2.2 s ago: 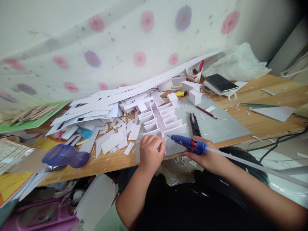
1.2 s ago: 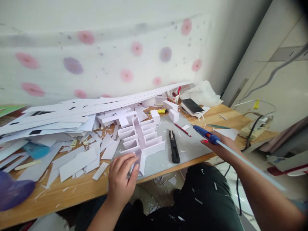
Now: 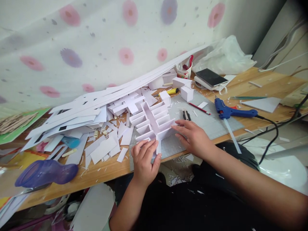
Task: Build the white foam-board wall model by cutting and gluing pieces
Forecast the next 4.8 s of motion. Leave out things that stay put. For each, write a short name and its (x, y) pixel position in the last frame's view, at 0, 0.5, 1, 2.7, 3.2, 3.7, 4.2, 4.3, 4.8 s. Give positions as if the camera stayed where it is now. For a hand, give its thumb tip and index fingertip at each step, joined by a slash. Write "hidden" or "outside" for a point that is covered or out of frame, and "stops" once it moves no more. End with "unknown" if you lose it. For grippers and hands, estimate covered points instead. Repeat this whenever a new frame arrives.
left hand: (158, 153)/(159, 143) (159, 153)/(159, 143) (161, 153)/(160, 142) (157, 154)/(158, 143) (161, 155)/(157, 139) (140, 157)/(141, 153) (157, 156)/(156, 145) (157, 155)/(158, 147) (157, 154)/(155, 148)
right hand: (178, 133)/(171, 128) (181, 132)/(171, 128) (181, 133)/(171, 128) (182, 134)/(172, 127) (174, 138)/(166, 132) unknown

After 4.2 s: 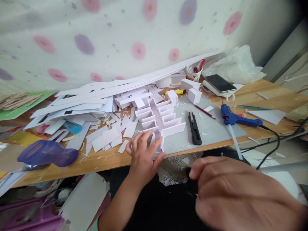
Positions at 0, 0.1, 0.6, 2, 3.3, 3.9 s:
left hand: (160, 150)/(160, 140) (161, 149)/(162, 142) (160, 148)/(159, 142) (158, 147)/(160, 146) (157, 137)/(159, 140) (157, 141)/(159, 142)
right hand: (219, 220)/(202, 209) (211, 192)/(196, 184) (177, 153)/(167, 146) (166, 147)/(167, 150) (187, 173)/(186, 178) (184, 175)/(183, 181)

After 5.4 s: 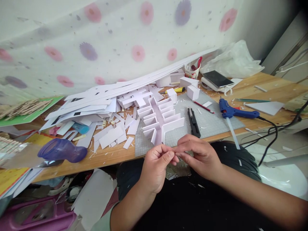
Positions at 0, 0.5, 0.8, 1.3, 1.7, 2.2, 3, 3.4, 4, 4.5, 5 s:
left hand: (176, 152)/(174, 156) (172, 149)/(172, 150) (172, 150)/(173, 150) (171, 151)/(174, 150) (171, 150)/(173, 150) (170, 150)/(172, 150) (145, 148)/(145, 149) (142, 139)/(143, 135) (144, 132)/(146, 133) (145, 133)/(147, 132) (129, 146)/(127, 142)
right hand: (178, 153)/(174, 155) (178, 156)/(177, 156) (177, 155)/(178, 158) (176, 155)/(177, 156) (175, 154)/(175, 154) (174, 153)/(175, 154) (185, 147)/(186, 151) (187, 132)/(184, 130) (181, 117)/(178, 120) (190, 114)/(186, 111) (194, 134)/(190, 130)

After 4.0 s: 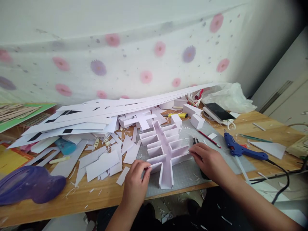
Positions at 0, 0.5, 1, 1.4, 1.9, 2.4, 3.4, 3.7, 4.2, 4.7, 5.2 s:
small white foam-board rectangle: (123, 175) (123, 175) (123, 175) (124, 178) (173, 198) (173, 188) (133, 184) (126, 184) stops
larger white foam-board rectangle: (103, 164) (103, 164) (103, 164) (103, 164) (103, 164) (103, 164) (103, 164) (106, 164) (120, 176) (161, 188) (164, 187)
left hand: (149, 167)/(151, 168) (150, 168)/(153, 167) (126, 182)/(124, 176) (121, 184)/(123, 176) (169, 201)/(163, 205) (157, 189)/(159, 190) (131, 188)/(132, 186) (106, 172)/(106, 161) (121, 183)/(122, 167) (158, 192)/(164, 183) (160, 189)/(168, 184)
right hand: (193, 152)/(189, 154) (203, 150)/(197, 145) (210, 178)/(204, 171) (206, 184)/(200, 176) (187, 199)/(180, 191) (173, 179)/(175, 182) (182, 195)/(176, 195) (203, 198)/(196, 193) (209, 199)/(203, 198) (196, 196)/(190, 191) (198, 200)/(192, 196)

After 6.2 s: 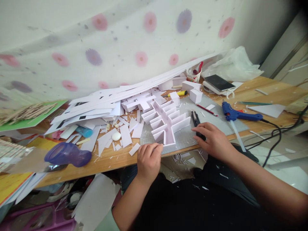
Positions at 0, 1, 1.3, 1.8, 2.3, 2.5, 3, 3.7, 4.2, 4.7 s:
black utility knife: (198, 125) (197, 124) (200, 126) (202, 160) (184, 162) (181, 162) (180, 161) (215, 153) (224, 136) (224, 138)
larger white foam-board rectangle: (166, 149) (166, 148) (165, 148) (164, 149) (163, 150) (163, 150) (163, 150) (202, 143) (212, 131) (212, 131)
left hand: (159, 150)/(163, 146) (159, 148)/(164, 145) (159, 148)/(164, 146) (159, 148)/(163, 146) (158, 148)/(163, 146) (158, 148)/(163, 147) (159, 148)/(162, 147) (192, 143)/(196, 143) (203, 128)/(205, 129) (203, 128)/(204, 132)
right hand: (195, 136)/(191, 131) (194, 131)/(194, 122) (205, 130)/(200, 120) (197, 166)/(194, 164) (181, 165)/(175, 161) (179, 165)/(176, 168) (177, 163)/(177, 169) (217, 160)/(210, 154) (224, 139)/(226, 145) (222, 140)/(225, 145)

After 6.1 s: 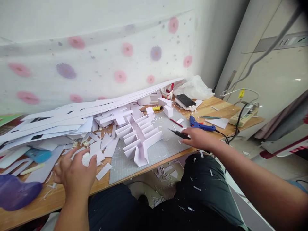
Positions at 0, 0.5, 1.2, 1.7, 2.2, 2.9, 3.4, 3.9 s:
black utility knife: (184, 136) (167, 140) stops
small cut white foam-board panel: (184, 137) (181, 133) (137, 159) (137, 162) (140, 164) stops
left hand: (96, 154)/(91, 150) (104, 162)/(103, 160) (129, 169)/(131, 165) (132, 169)/(136, 165) (133, 169)/(136, 166) (136, 166)/(137, 167) stops
right hand: (182, 140)/(183, 137) (181, 133)/(176, 130) (141, 152)/(137, 150) (139, 155)/(133, 155) (140, 158)/(135, 158) (139, 159)/(143, 160) (138, 160)/(143, 162) (139, 160)/(143, 163)

